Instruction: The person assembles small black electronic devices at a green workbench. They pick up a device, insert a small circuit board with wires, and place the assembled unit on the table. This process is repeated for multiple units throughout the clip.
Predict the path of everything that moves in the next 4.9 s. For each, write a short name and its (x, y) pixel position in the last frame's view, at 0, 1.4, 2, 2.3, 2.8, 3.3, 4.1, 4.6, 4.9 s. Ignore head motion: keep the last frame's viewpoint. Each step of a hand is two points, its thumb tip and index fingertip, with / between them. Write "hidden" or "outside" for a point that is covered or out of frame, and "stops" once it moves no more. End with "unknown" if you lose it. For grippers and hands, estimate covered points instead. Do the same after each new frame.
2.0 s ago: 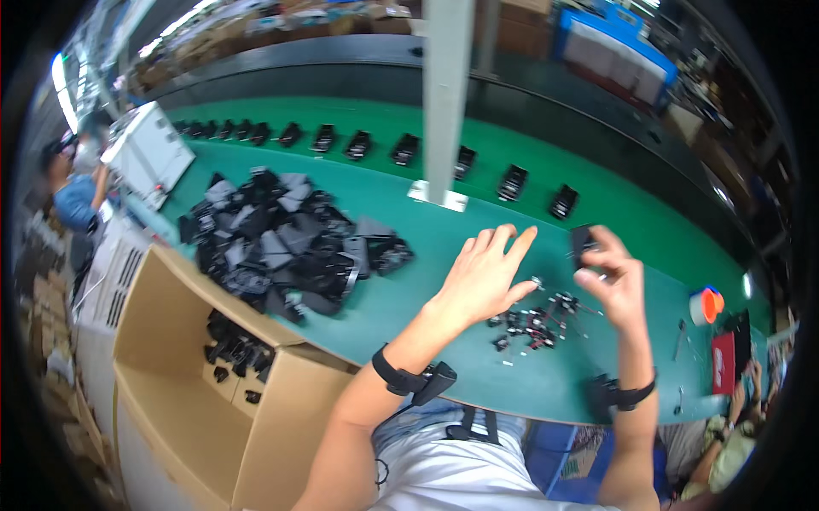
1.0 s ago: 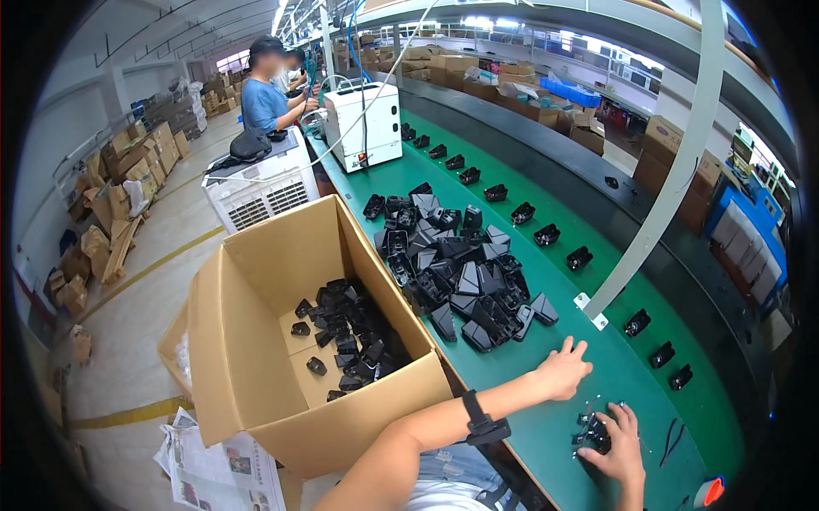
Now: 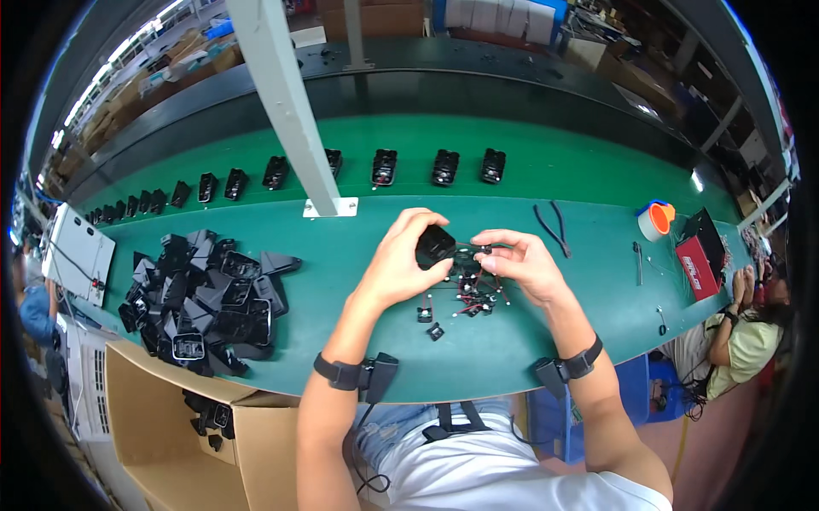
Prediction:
black housing with silver rim: (434, 245) (476, 269) (471, 264) (469, 258) (476, 278) (467, 282) (475, 262) (496, 170) (493, 173)
small wired circuit board: (481, 250) (493, 244) (510, 237) (492, 262) (482, 294) (476, 294) hidden hidden hidden
left hand: (445, 264)/(440, 221) (477, 299)/(490, 256) (475, 297)/(465, 227) (475, 295)/(467, 229) (471, 314)/(476, 234) (467, 321)/(472, 242) (482, 284)/(478, 234) (343, 269)/(315, 226) (325, 270)/(300, 240)
right hand: (484, 265)/(479, 242) (495, 243)/(492, 240) (511, 247)/(510, 238) (499, 269)/(496, 260) (491, 298)/(488, 290) (486, 298)/(482, 292) (502, 260)/(492, 252) (497, 193)/(502, 170) (493, 192)/(493, 175)

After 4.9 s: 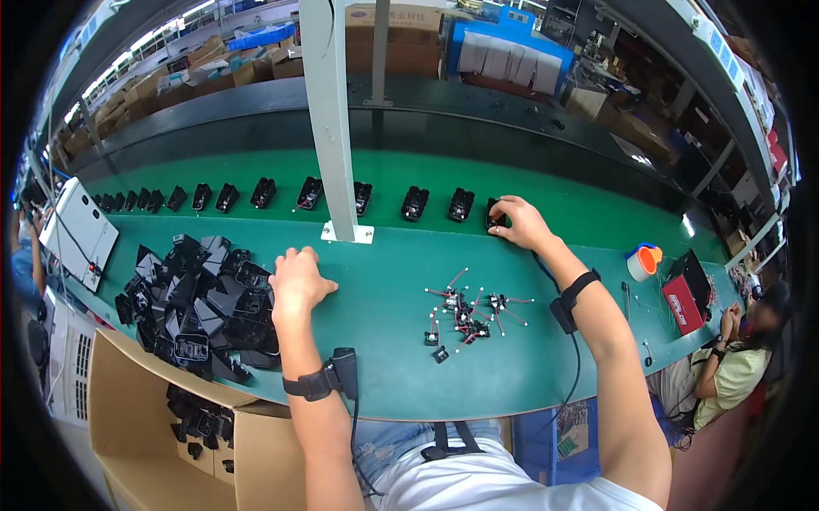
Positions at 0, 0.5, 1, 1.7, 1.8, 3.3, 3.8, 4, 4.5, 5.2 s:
black housing with silver rim: (495, 215) (471, 209) stops
black plastic housing: hidden hidden (407, 271) (460, 291) (460, 291) (464, 295) (468, 293) (474, 292) (477, 257) (480, 213)
small wired circuit board: hidden hidden (459, 283) (481, 283) (481, 283) hidden hidden hidden hidden hidden
left hand: (333, 292)/(311, 260) (388, 297)/(379, 258) (417, 292)/(409, 249) (473, 318)/(474, 283) (473, 318)/(474, 283) (486, 326)/(466, 255) (495, 321)/(468, 254) (502, 318)/(472, 259) (386, 277)/(357, 239) (292, 315)/(282, 284)
right hand: (493, 232)/(495, 216) (477, 273)/(478, 263) (461, 287)/(457, 268) (488, 284)/(484, 276) (489, 283)/(485, 275) (482, 311)/(466, 286) (489, 306)/(466, 307) (496, 296)/(480, 310) (491, 268)/(482, 268) (476, 272)/(474, 257)

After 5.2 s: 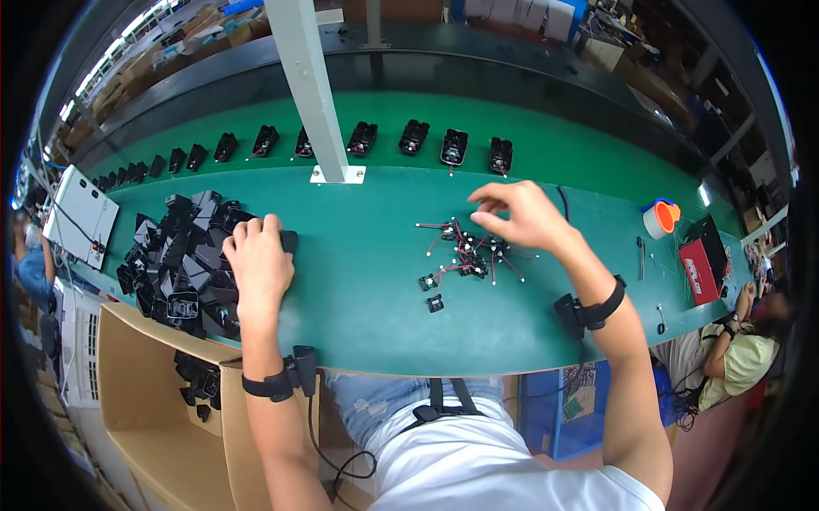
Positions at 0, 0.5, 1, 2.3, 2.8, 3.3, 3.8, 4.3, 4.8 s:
black plastic housing: hidden (307, 257) (395, 157) (467, 197) (464, 200) (433, 206) (443, 202) (502, 154) (485, 146)
black plastic housing: (245, 223) (245, 223) (245, 223) (245, 223) (245, 223) (245, 223) (245, 223) (256, 213) (266, 204)
small wired circuit board: hidden (430, 244) (419, 246) (470, 237) (467, 239) hidden hidden hidden hidden
left hand: (286, 262)/(274, 231) (310, 270)/(301, 240) (364, 148)/(386, 133) (449, 210)/(466, 203) (452, 210)/(469, 205) (466, 209)/(468, 191) (437, 190)/(418, 171) (299, 198)/(270, 192) (290, 206)/(259, 196)
right hand: (479, 213)/(478, 198) (458, 218)/(453, 210) (424, 252)/(413, 244) (478, 242)/(483, 228) (475, 241)/(477, 225) (464, 256)/(471, 225) (476, 237)/(478, 212) (510, 176)/(512, 162) (441, 228)/(451, 219)

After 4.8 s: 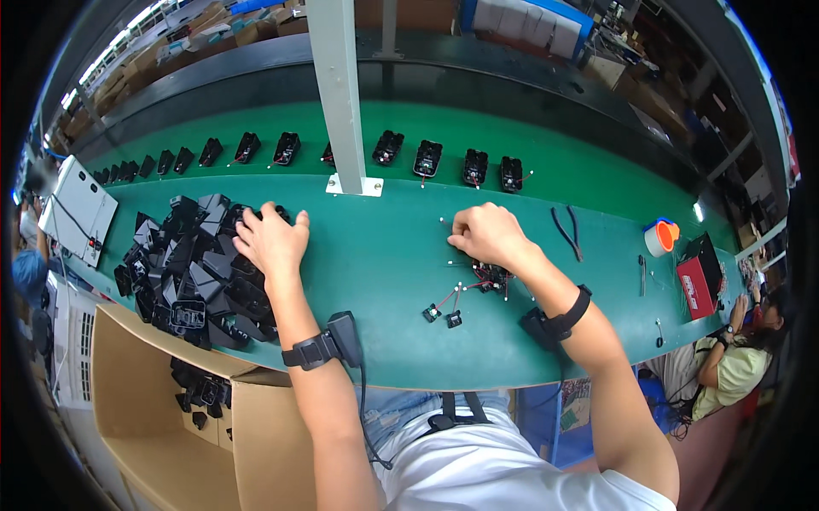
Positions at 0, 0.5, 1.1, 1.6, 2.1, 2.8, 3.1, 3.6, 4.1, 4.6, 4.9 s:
black plastic housing: (274, 216) (392, 223) (467, 251) (478, 252) (470, 270) (474, 247) (470, 252) (483, 247) (519, 169) (512, 172) (501, 169)
black plastic housing: hidden (242, 225) (242, 225) (242, 225) (242, 225) (242, 225) (242, 225) (242, 225) (258, 225) (275, 224) (416, 212)
small wired circuit board: (456, 243) (472, 253) (469, 260) (469, 264) (453, 303) (448, 273) hidden hidden hidden hidden hidden
left hand: (298, 219)/(265, 207) (400, 247)/(383, 218) (471, 266)/(457, 231) (485, 280)/(470, 238) (456, 289)/(462, 277) (454, 246)/(469, 241) (469, 244)/(473, 255) (461, 228)/(466, 263) (285, 256)/(262, 224) (278, 251)/(265, 215) (419, 235)/(414, 191)
right hand: (451, 244)/(460, 235) (479, 249)/(478, 244) (494, 258)/(497, 251) (497, 259)/(504, 254) (482, 294)/(489, 289) (474, 295)/(471, 264) (468, 300)/(464, 270) (498, 266)/(476, 265) (517, 191)/(519, 176) (525, 186)/(518, 167) (459, 298)/(460, 284)

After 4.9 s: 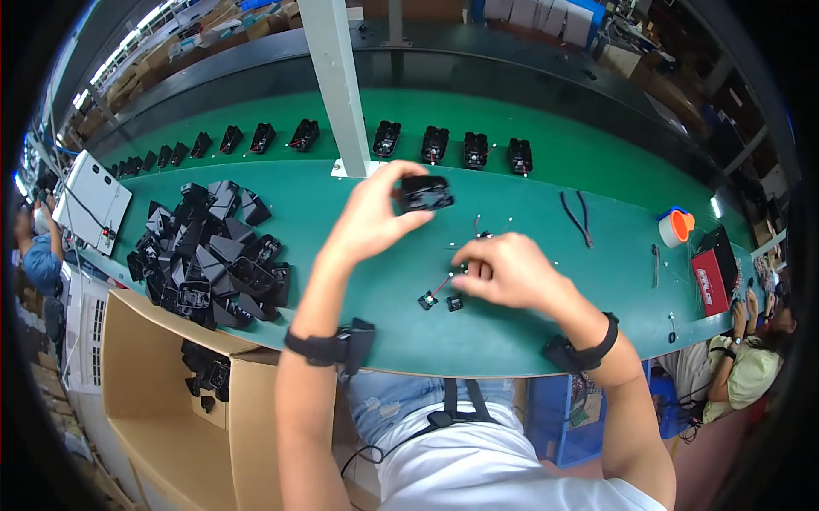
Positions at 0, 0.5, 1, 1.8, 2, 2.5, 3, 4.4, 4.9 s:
black plastic housing: (424, 193) (452, 196) (460, 193) (454, 186) (464, 193) (471, 216) (476, 211) (539, 143) (528, 149)
black plastic housing: hidden hidden hidden hidden hidden hidden hidden (253, 279) (295, 251)
small wired circuit board: (427, 300) (418, 310) (422, 300) (438, 270) (443, 269) (479, 238) (467, 242) hidden hidden
left hand: (425, 216)/(421, 172) (458, 217)/(452, 182) (467, 213)/(460, 181) (452, 193)/(453, 173) (459, 204)/(459, 177) (445, 240)/(470, 208) (453, 219)/(468, 197) (273, 286)/(225, 267) (305, 283)/(246, 245)
right hand: (465, 282)/(467, 268) (430, 308)/(420, 298) (432, 304)/(430, 293) (445, 281)/(444, 264) (451, 276)/(450, 266) (487, 239)/(487, 233) (472, 246)/(475, 238) (537, 157)/(543, 145) (532, 171)/(527, 154)

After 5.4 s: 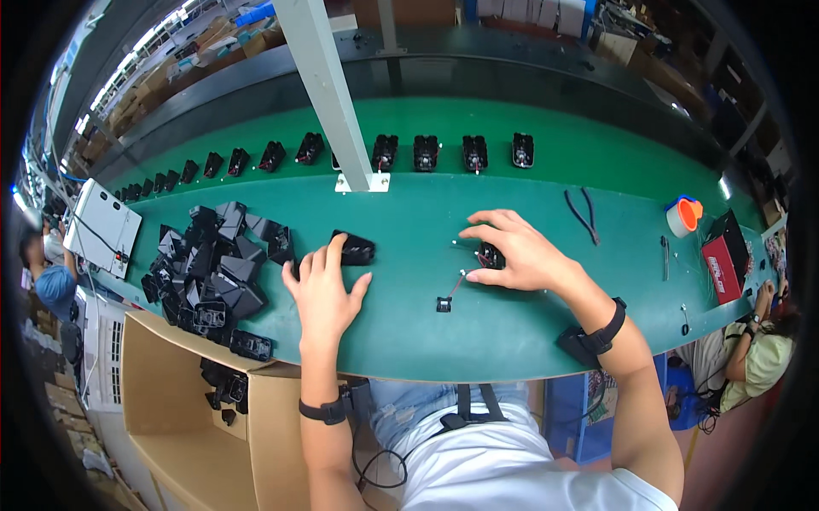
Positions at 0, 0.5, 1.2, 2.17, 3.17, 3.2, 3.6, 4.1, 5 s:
black plastic housing: (354, 249) (424, 254) (484, 236) (496, 236) (495, 236) (496, 237) (501, 236) (502, 241) (510, 248)
small wired circuit board: (443, 304) (448, 304) (500, 237) (512, 242) (507, 244) (509, 244) hidden hidden hidden
left hand: (362, 278)/(340, 236) (423, 272)/(413, 235) (492, 264)/(492, 210) (509, 274)/(501, 210) (500, 274)/(497, 203) (500, 274)/(496, 203) (515, 272)/(498, 208) (527, 268)/(489, 219) (520, 277)/(498, 223)
right hand: (475, 272)/(470, 237) (456, 315)/(447, 296) (511, 253)/(507, 236) (514, 247)/(513, 242) (515, 255)/(516, 246) (516, 255)/(517, 246) (510, 255)/(510, 250) (528, 257)/(518, 258) (545, 233)/(503, 236)

